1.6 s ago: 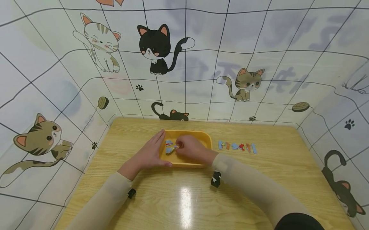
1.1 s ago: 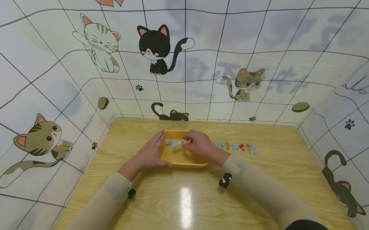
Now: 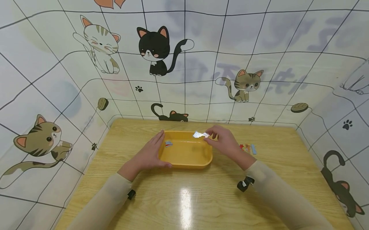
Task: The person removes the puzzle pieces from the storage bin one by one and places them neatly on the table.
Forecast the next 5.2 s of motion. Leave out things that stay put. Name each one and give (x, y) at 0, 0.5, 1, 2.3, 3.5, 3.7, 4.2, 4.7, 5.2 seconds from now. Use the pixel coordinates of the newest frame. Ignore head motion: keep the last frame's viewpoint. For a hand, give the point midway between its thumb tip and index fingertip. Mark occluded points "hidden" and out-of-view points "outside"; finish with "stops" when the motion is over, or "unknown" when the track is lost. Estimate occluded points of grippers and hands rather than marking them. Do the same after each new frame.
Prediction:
long blue and yellow puzzle piece: (201, 135) (216, 133) (233, 133) (262, 146) (261, 148) stops
right hand: (207, 138) (223, 136) (240, 137) (268, 150) (266, 153) (265, 153) (267, 150) (241, 138) (195, 138)

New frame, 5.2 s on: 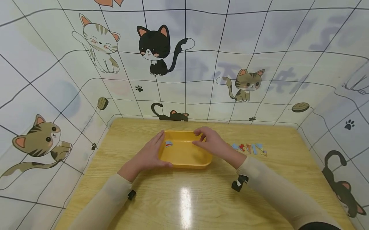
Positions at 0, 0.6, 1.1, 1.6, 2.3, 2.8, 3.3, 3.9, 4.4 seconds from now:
small blue puzzle piece with red stripe: (169, 144) (169, 144) (169, 143) (168, 147) (169, 149) (170, 150) (173, 146) (184, 139) (196, 135)
right hand: (195, 138) (174, 142) (171, 145) (171, 148) (170, 150) (172, 151) (174, 149) (186, 141) (199, 138)

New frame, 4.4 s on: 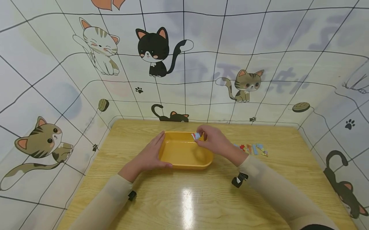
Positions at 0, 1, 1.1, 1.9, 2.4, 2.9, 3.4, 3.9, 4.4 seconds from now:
small blue puzzle piece with red stripe: (196, 136) (222, 130) (224, 130) (247, 136) (260, 139) (268, 142) (272, 147) (273, 150) (272, 150)
right hand: (199, 139) (223, 132) (226, 132) (249, 138) (262, 140) (270, 143) (273, 147) (275, 151) (275, 150)

